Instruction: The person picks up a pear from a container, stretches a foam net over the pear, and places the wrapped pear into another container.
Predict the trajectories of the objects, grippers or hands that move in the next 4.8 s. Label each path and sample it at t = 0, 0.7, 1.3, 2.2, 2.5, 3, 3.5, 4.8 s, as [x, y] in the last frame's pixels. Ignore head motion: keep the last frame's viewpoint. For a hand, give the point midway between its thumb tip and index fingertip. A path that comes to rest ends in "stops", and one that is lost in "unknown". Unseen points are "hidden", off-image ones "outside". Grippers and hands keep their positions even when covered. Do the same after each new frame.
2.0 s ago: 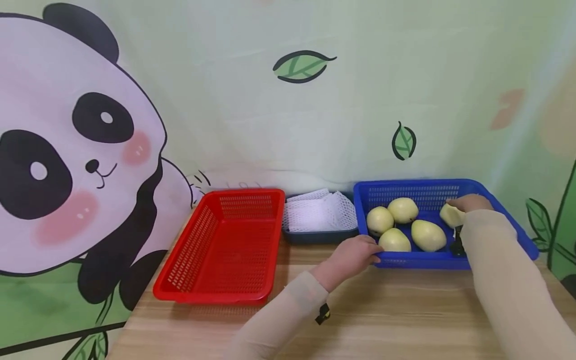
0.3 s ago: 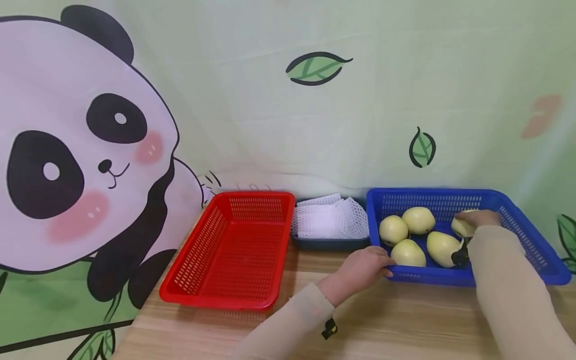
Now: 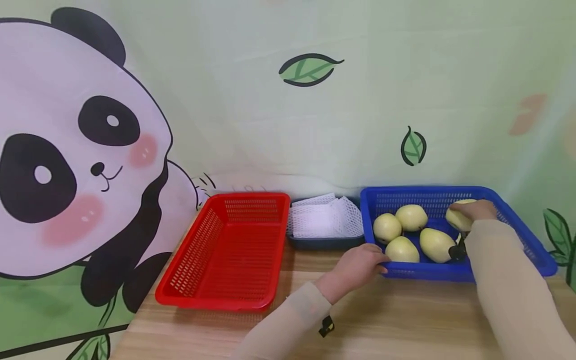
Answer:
yellow pear: [461, 215] [461, 181] [439, 174] [383, 223] [360, 239] [339, 256] [329, 261] [324, 265]
left hand: [376, 259] [377, 259] [379, 256] [311, 254] [293, 255] [293, 257] [291, 258] [276, 259]
right hand: [453, 205] [450, 173] [427, 166] [373, 214] [352, 229] [333, 248] [322, 253] [317, 257]

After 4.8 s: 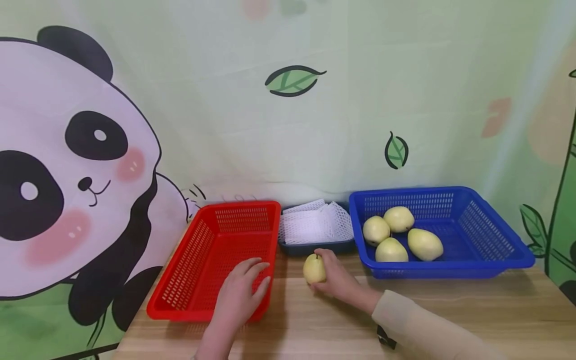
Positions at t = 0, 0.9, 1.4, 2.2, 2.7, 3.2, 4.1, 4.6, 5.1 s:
white foam net: [305, 226] [305, 226] [305, 226] [305, 226] [305, 226] [305, 226] [313, 224] [309, 221] [303, 214]
left hand: [268, 265] [284, 264] [315, 275] [300, 265] [285, 229] [299, 211] [298, 222] [299, 206] [289, 195]
right hand: [309, 262] [321, 264] [354, 245] [343, 247] [338, 258] [338, 262] [338, 272] stops

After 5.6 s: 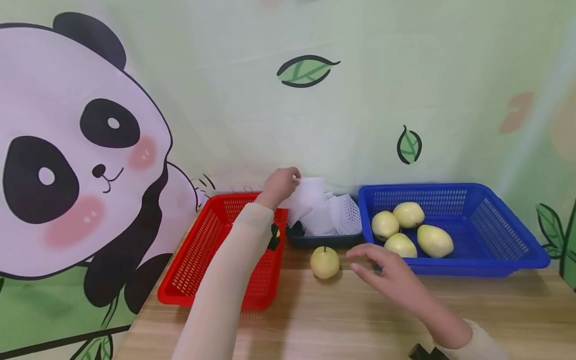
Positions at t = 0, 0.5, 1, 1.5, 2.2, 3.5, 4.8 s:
white foam net: [304, 198] [316, 196] [329, 191] [330, 214] [334, 215] [334, 225] [330, 253]
left hand: [295, 182] [304, 177] [309, 189] [314, 215] [330, 223] [319, 219] [312, 261]
right hand: [341, 255] [347, 253] [344, 229] [330, 228] [334, 227] [338, 221] [347, 255]

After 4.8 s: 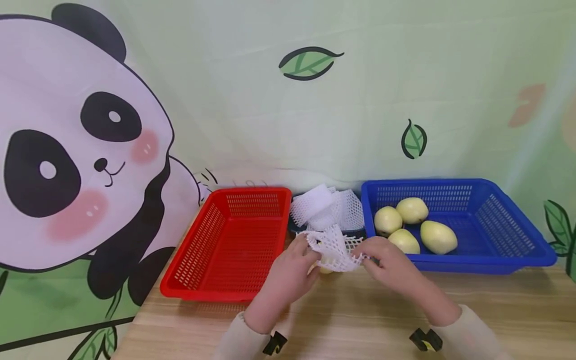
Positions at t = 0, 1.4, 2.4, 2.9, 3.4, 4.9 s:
yellow pear: [327, 262] [327, 256] [326, 256] [328, 256] [328, 256] [313, 222]
white foam net: [332, 249] [328, 253] [328, 260] [329, 261] [329, 259] [317, 233]
left hand: [314, 257] [314, 265] [312, 253] [318, 255] [321, 252] [307, 217]
right hand: [349, 251] [336, 255] [334, 253] unknown

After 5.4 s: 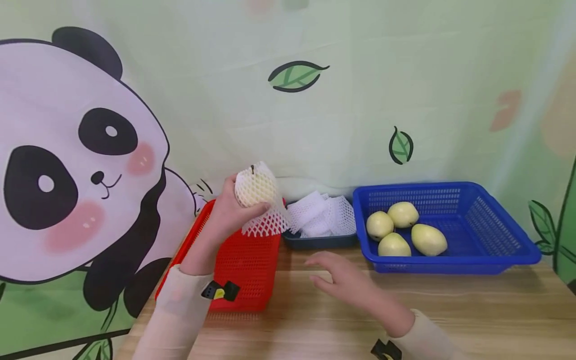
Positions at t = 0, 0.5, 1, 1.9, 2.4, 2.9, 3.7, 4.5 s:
yellow pear: [255, 188] [240, 190] [246, 210] [254, 219] [264, 224] [266, 223] [260, 224] [260, 224]
white foam net: [261, 202] [241, 202] [244, 220] [252, 229] [261, 233] [263, 232] [256, 231] [256, 231]
left hand: [255, 190] [241, 191] [248, 211] [255, 218] [265, 223] [265, 222] [274, 209] [273, 235]
right hand: [303, 264] [269, 280] [255, 300] [257, 298] [258, 299] [259, 301] [258, 296] [283, 285]

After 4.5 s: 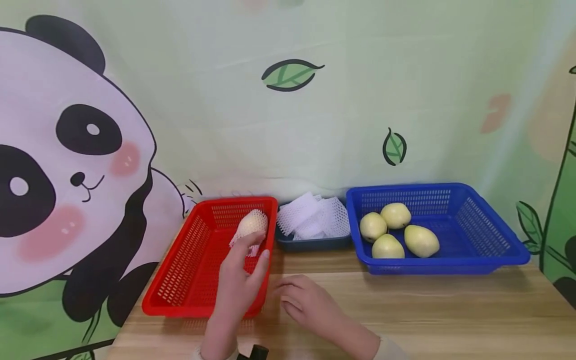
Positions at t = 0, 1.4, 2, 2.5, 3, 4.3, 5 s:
left hand: [267, 238] [327, 222] [359, 242] [368, 254] [369, 256] stops
right hand: [278, 290] [350, 258] [380, 178] [383, 189] [382, 205] unknown

